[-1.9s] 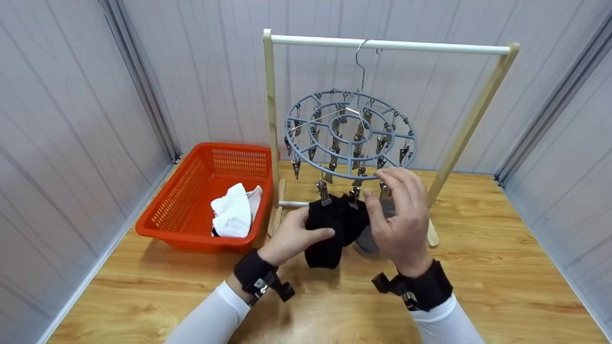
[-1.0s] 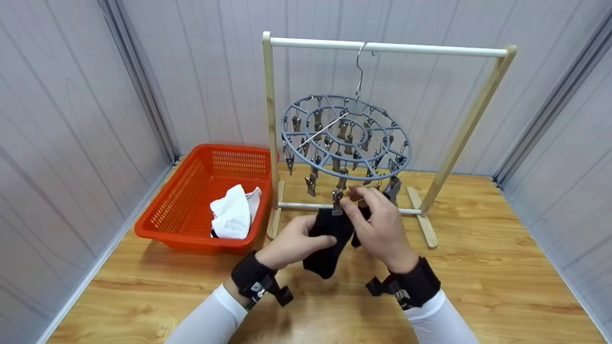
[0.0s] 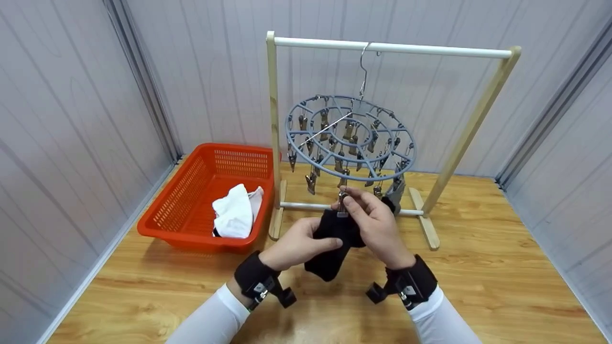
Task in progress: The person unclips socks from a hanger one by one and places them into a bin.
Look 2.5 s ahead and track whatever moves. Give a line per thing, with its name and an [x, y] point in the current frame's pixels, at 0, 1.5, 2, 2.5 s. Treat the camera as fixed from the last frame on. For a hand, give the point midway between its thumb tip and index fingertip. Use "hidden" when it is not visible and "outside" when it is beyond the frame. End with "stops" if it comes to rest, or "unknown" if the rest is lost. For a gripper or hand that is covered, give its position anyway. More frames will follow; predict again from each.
black sock: [331, 246] [328, 249] [322, 256] [298, 236]
left hand: [339, 238] [337, 240] [330, 247] [310, 223]

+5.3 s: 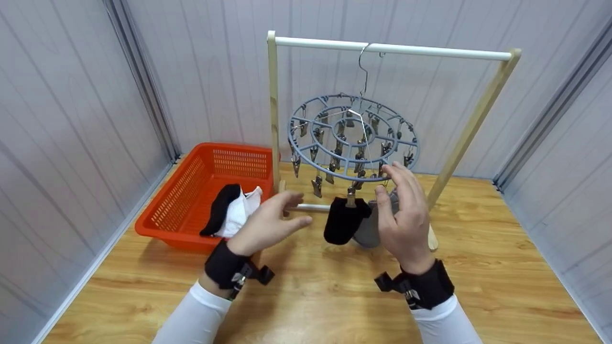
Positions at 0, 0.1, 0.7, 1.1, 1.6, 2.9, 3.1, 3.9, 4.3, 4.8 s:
black sock: [343, 221] [343, 221] [330, 221] [327, 226] [329, 236] [334, 244] [334, 244] [332, 244] [329, 249] [320, 243]

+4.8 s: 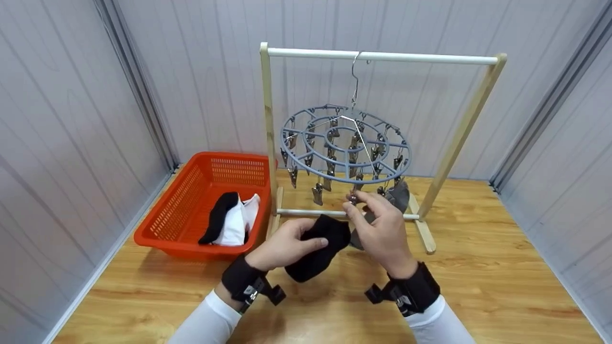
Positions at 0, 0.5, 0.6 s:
black sock: [318, 248] [304, 240] [298, 237]
left hand: [326, 237] [311, 232] [308, 229]
right hand: [345, 198] [362, 192] [367, 190]

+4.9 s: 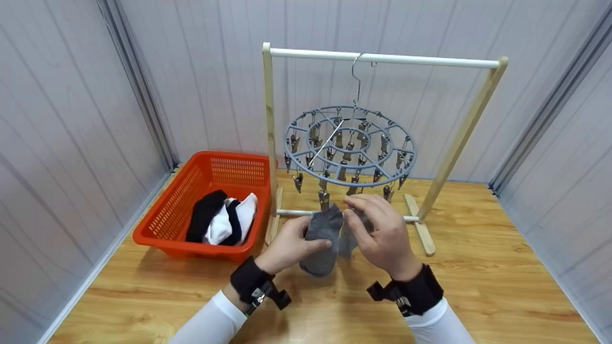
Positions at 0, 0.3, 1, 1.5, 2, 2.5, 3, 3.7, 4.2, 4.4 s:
gray sock: [321, 243] [324, 247] [327, 250] [324, 252] [321, 252] [317, 256] [310, 256] [300, 247] [287, 235] [278, 227]
left hand: [328, 232] [331, 237] [334, 241] [332, 241] [330, 241] [325, 247] [318, 246] [310, 237] [296, 222] [287, 215]
right hand: [343, 204] [339, 203] [336, 200] [340, 202] [340, 202] [341, 202] [340, 203] [341, 203] [353, 195] [365, 188]

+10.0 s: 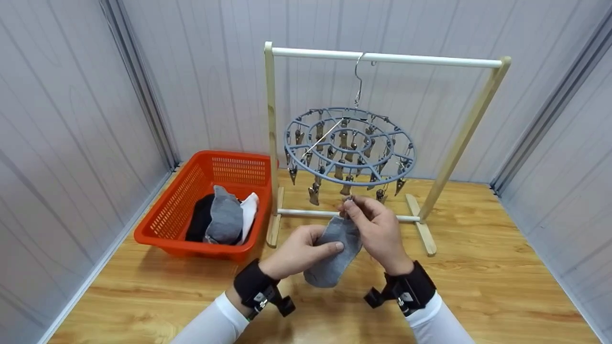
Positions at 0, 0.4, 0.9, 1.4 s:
gray sock: [333, 252] [333, 253] [324, 261] [308, 257]
left hand: [339, 244] [338, 245] [333, 252] [320, 250]

